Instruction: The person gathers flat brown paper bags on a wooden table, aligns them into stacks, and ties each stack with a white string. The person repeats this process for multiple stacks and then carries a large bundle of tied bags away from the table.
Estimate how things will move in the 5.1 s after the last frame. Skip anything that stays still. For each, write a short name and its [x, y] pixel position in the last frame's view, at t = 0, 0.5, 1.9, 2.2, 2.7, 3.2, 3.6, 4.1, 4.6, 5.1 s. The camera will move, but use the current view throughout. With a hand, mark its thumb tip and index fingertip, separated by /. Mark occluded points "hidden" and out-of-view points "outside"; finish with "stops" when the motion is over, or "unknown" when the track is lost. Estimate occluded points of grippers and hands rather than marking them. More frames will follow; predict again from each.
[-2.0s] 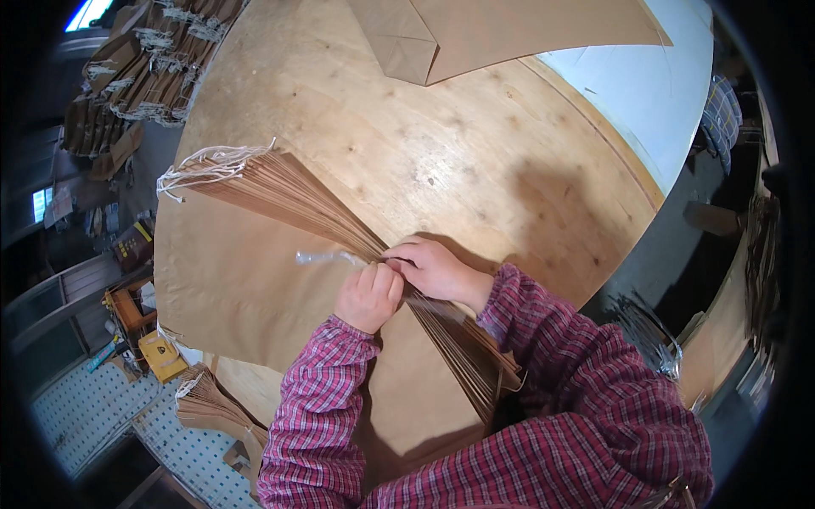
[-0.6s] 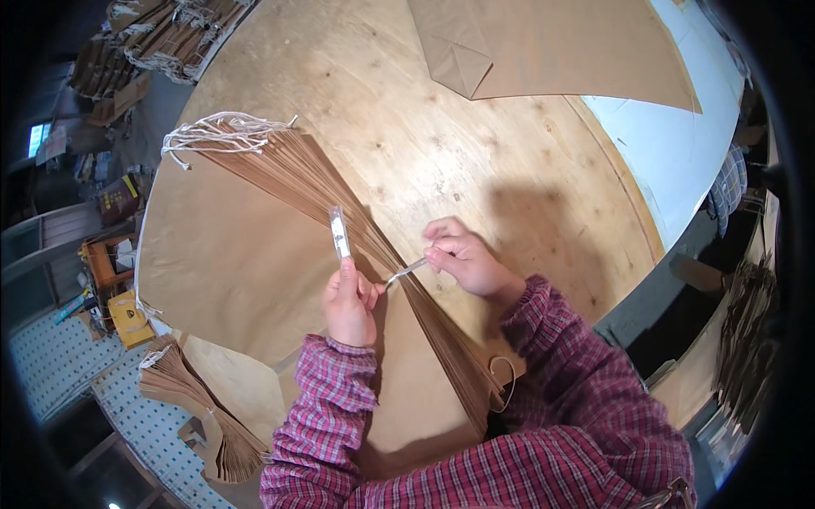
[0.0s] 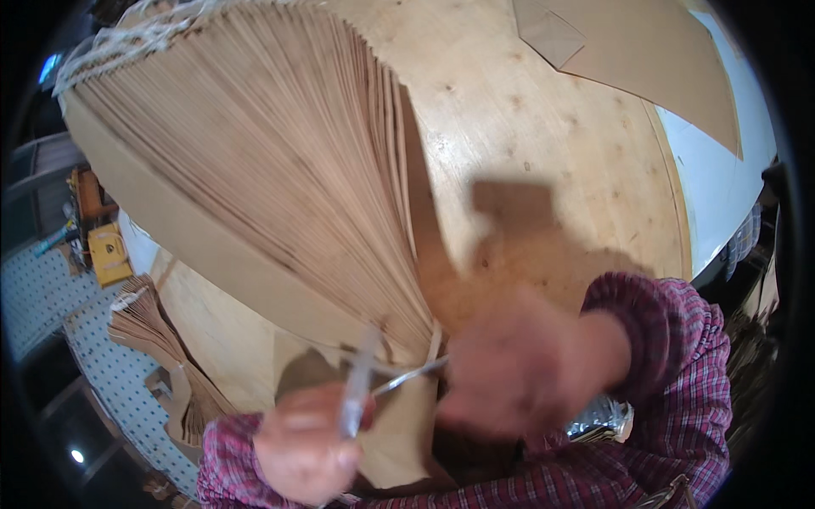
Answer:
stack of brown paper bags: [312, 261] [352, 248] [365, 228] [364, 234] [361, 233] [364, 255] [335, 244] stops
clear plastic tying strip: [388, 382] [465, 277] [476, 278] [473, 267] [456, 272] [448, 268] [439, 263] stops
single flat brown paper bag: [630, 48] [630, 48] [630, 48] [630, 48] [630, 48] [630, 48] [630, 48] [630, 48] [692, 67] [714, 424]
left hand: [365, 431]/[353, 438] [455, 273]/[456, 264] [441, 256]/[441, 258] [432, 252]/[431, 248] [437, 254]/[439, 250] [413, 301]/[415, 289] [352, 348]/[346, 332] [360, 421]/[362, 397] [513, 403]/[490, 344] [699, 415]/[690, 404]
right hand: [448, 412]/[483, 395] [451, 259]/[456, 272] [490, 300]/[489, 300] [506, 298]/[502, 289] [451, 246]/[435, 243] [461, 244]/[454, 231] [518, 284]/[515, 273] [672, 156]/[661, 146] [683, 78]/[675, 75] [708, 451]/[703, 445]

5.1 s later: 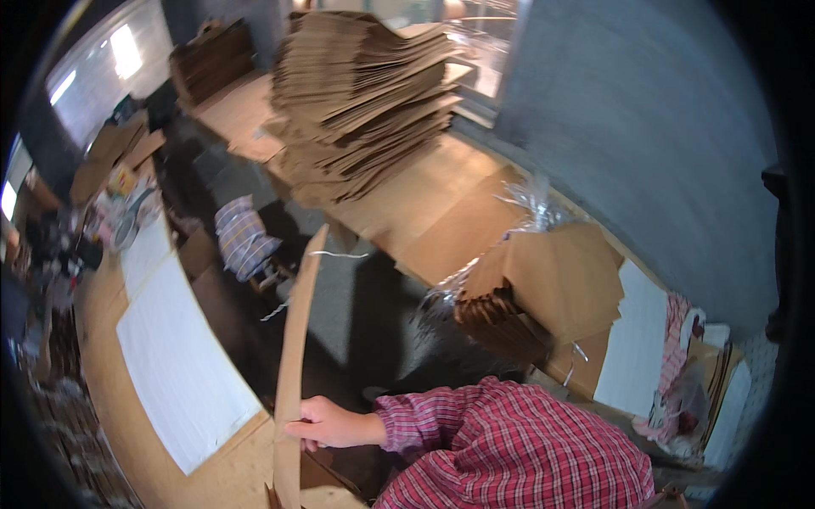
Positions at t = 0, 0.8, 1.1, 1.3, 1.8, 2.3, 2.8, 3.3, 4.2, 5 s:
single flat brown paper bag: [293, 369] [515, 194] [489, 197] [490, 220] [472, 202] [472, 202] hidden hidden hidden hidden
left hand: [272, 474]/[285, 455] [406, 236]/[401, 225] [405, 216]/[398, 211] [384, 289]/[376, 285] [385, 435]/[375, 434] [416, 460]/[404, 459] [430, 493]/[431, 499] [491, 508]/outside outside outside
right hand: [283, 424]/[286, 434] [557, 201]/[550, 204] [533, 208]/[530, 212] [499, 245]/[497, 246] [520, 200]/[493, 211] [675, 242]/[675, 325] [409, 469]/[384, 466] [402, 450]/[393, 443] outside outside

